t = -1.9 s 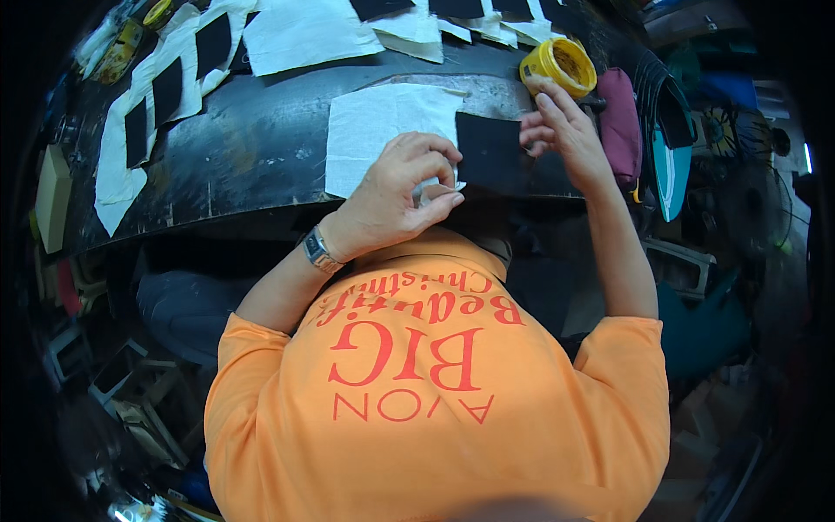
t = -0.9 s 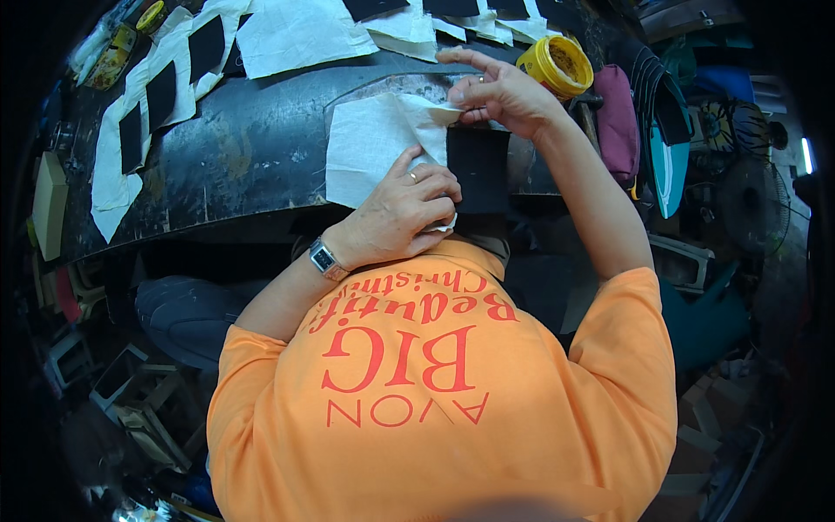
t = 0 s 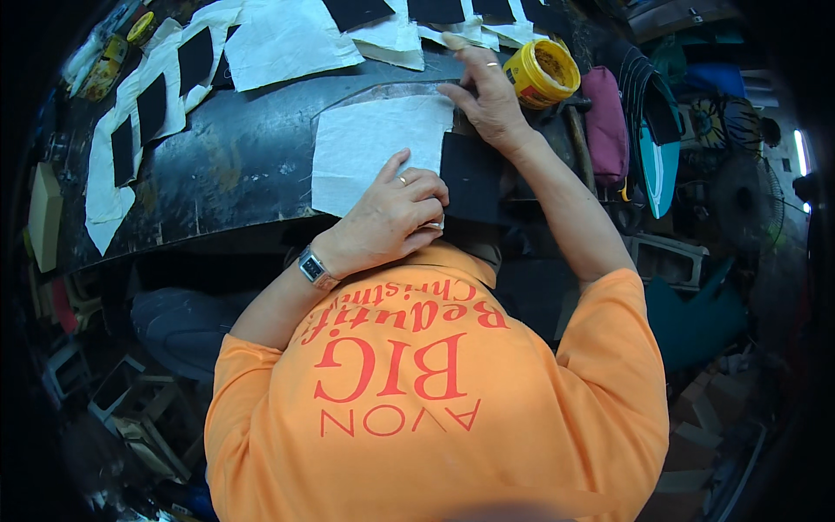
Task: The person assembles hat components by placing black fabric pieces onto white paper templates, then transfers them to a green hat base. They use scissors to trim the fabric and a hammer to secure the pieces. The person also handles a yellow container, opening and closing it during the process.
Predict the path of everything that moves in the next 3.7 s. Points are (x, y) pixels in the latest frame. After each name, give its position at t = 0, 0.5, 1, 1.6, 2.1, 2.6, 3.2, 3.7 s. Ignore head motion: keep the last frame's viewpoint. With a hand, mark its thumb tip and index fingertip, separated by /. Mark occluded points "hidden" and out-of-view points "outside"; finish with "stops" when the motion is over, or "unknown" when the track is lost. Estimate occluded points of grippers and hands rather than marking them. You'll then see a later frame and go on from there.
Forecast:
white fabric piece with black patch: (397, 141) (392, 147) (397, 146) (411, 175) (411, 177) (411, 174) (404, 122) (404, 121)
left hand: (434, 233)/(429, 225) (431, 234)/(426, 226) (429, 233)/(428, 222) (421, 99)/(414, 87) (428, 104)/(418, 94) (427, 105)/(417, 94) (435, 46)/(434, 33) (433, 56)/(434, 38)
right hand: (449, 84)/(446, 57) (452, 131)/(444, 97) (468, 127)/(441, 116) (579, 101)/(493, 110) (483, 143)/(470, 128) (513, 98)/(465, 88) (464, 172)/(452, 145) (443, 220)/(433, 172)

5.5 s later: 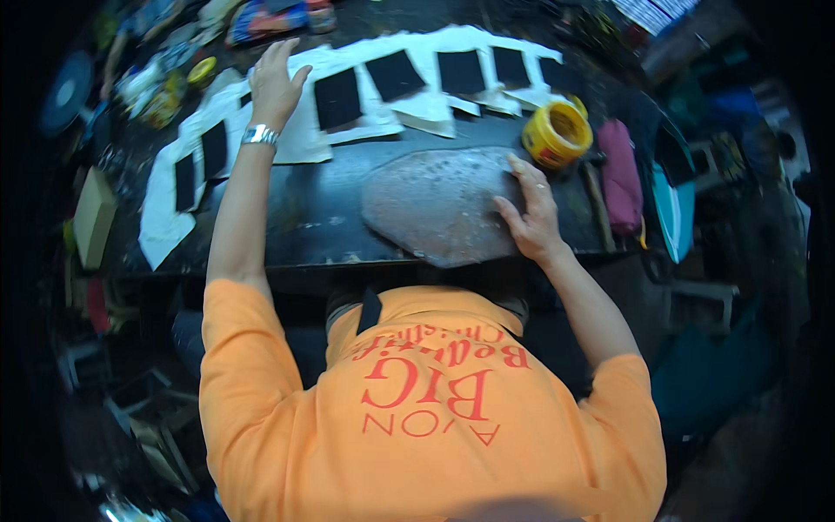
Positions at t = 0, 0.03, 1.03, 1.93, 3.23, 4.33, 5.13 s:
yellow glue jar: (557, 134) (557, 134) (512, 139) (473, 172) (488, 165) stops
yellow jar lid: (577, 106) (577, 106) (577, 106) (565, 107) (395, 179) (429, 192) (405, 194)
left hand: (313, 61)/(305, 37) (330, 67)/(323, 42) (501, 184)/(492, 105) (468, 218)/(443, 135) (375, 174)/(391, 133) (408, 169)/(396, 152) (394, 189)/(387, 181)
right hand: (498, 198)/(509, 159) (498, 199)/(510, 159) (538, 177)/(586, 122) (566, 119)/(580, 73) (419, 151)/(421, 96) (456, 178)/(468, 108) (375, 196)/(407, 132)

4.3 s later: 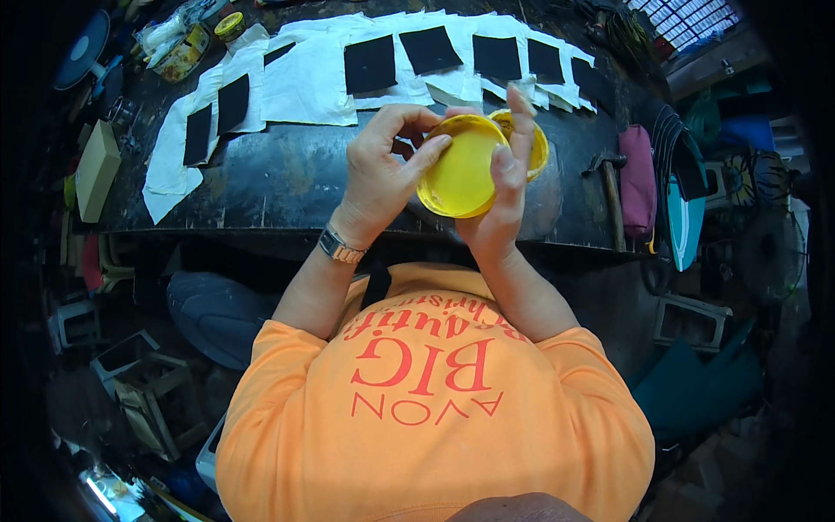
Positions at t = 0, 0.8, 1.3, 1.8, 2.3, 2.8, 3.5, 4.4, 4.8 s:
yellow jar lid: (462, 166) (431, 167) (419, 174) (397, 172) (392, 189) (404, 182) (402, 190) (388, 191) (419, 185)
left hand: (442, 140)/(431, 122) (420, 160)/(414, 152) (395, 167)/(385, 172) (344, 154)/(348, 168) (383, 151)/(378, 146) (390, 156)/(388, 142) (386, 158)/(389, 148) (380, 163)/(387, 178) (383, 175)/(377, 205)
right hand: (498, 152)/(510, 90) (405, 162)/(441, 105) (415, 153)/(412, 114) (440, 128)/(394, 102) (407, 155)/(387, 121) (398, 172)/(404, 113) (384, 197)/(399, 126) (367, 214)/(386, 130) (425, 208)/(475, 95)

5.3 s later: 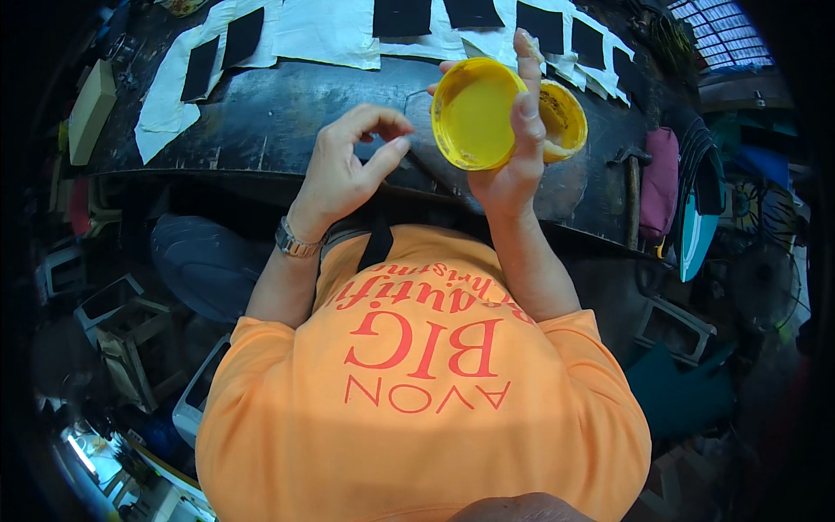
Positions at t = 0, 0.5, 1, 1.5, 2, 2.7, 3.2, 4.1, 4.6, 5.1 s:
yellow jar lid: (478, 114) (456, 129) (421, 149) (497, 100) (482, 121) (450, 138) (447, 135) (464, 126) (421, 140) (421, 143)
left hand: (395, 134)/(405, 127) (435, 107)/(433, 103) (436, 132)/(430, 110) (441, 144)/(431, 150) (435, 167)/(430, 149) (442, 144)/(450, 143) (453, 161)/(450, 150) (442, 186)/(436, 191) (424, 144)/(428, 131) (429, 151)/(428, 134)
right hand: (527, 100)/(513, 37) (430, 160)/(486, 55) (393, 168)/(406, 95) (475, 105)/(531, 29) (520, 132)/(526, 32) (429, 180)/(457, 59) (415, 164)/(446, 65) (499, 142)/(493, 31) (400, 167)/(410, 58) (393, 162)/(406, 79)

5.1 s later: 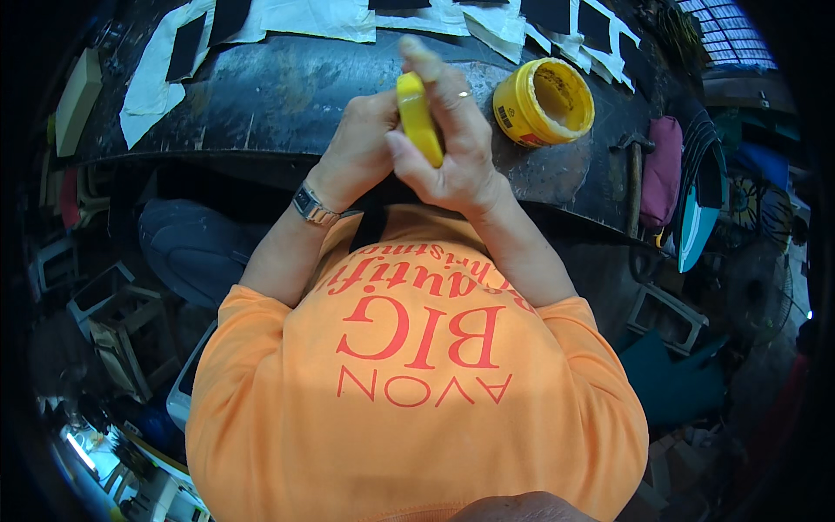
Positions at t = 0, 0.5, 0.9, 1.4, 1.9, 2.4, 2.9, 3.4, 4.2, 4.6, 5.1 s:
yellow glue jar: (543, 103) (543, 103) (543, 103) (543, 103) (543, 103) (543, 103) (538, 106) (530, 94) (513, 108) (517, 108) (531, 107)
yellow jar lid: (419, 119) (477, 66) (513, 70) (448, 104) (408, 114) (626, 57) (542, 97) (527, 85) (518, 89) (523, 92) (527, 94)
left hand: (426, 128)/(425, 110) (431, 149)/(418, 151) (396, 185)/(378, 195) (427, 106)/(432, 111) (430, 141)/(424, 120) (424, 168)/(421, 161) (541, 154)/(536, 61) (540, 143)/(536, 65) (519, 147)/(506, 60) stops
right hand: (388, 139)/(405, 50) (457, 64)/outside (594, 85)/outside (480, 143)/(487, 13) (365, 155)/(397, 40) (647, 62)/(637, 18) (520, 98)/(523, 34) (496, 96)/(508, 45) (531, 93)/(520, 59) (544, 126)/(528, 77) (597, 136)/(554, 85)

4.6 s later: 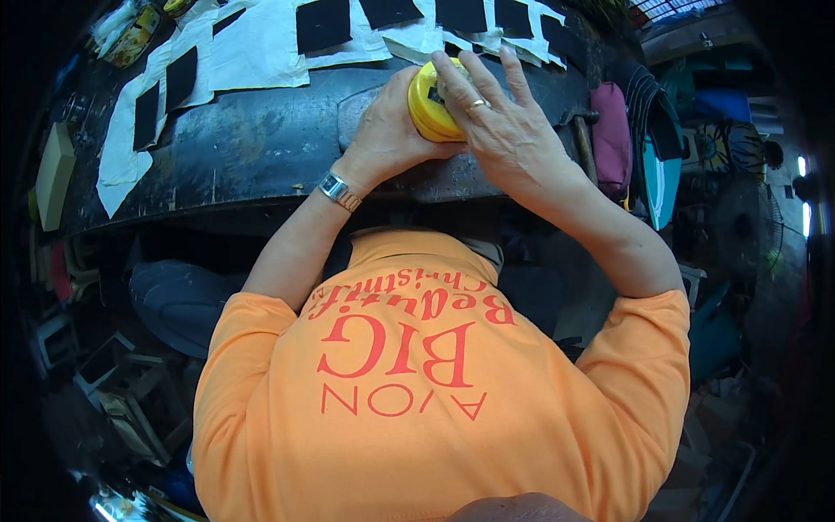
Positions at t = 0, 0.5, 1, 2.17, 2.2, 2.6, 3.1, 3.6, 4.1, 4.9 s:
yellow glue jar: (437, 112) (449, 109) (449, 110) (446, 114) (445, 115) (452, 115) (451, 118) (456, 119) (450, 118) (184, 127)
yellow jar lid: (447, 97) (455, 97) (454, 99) (456, 101) (455, 102) (453, 103) (455, 107) (462, 108) (461, 103) (166, 119)
left hand: (459, 149)/(429, 70) (459, 155)/(431, 73) (458, 154)/(431, 74) (456, 156)/(428, 77) (456, 156)/(429, 77) (454, 159)/(431, 79) (456, 163)/(434, 82) (461, 166)/(437, 82) (459, 162)/(432, 81) (207, 139)/(158, 133)
right hand: (475, 123)/(447, 81) (521, 116)/(473, 82) (489, 143)/(471, 74) (474, 160)/(449, 116) (475, 165)/(454, 119) (504, 177)/(466, 117) (493, 161)/(488, 92) (488, 140)/(516, 110) (435, 197)/(452, 120) (609, 147)/(637, 122)

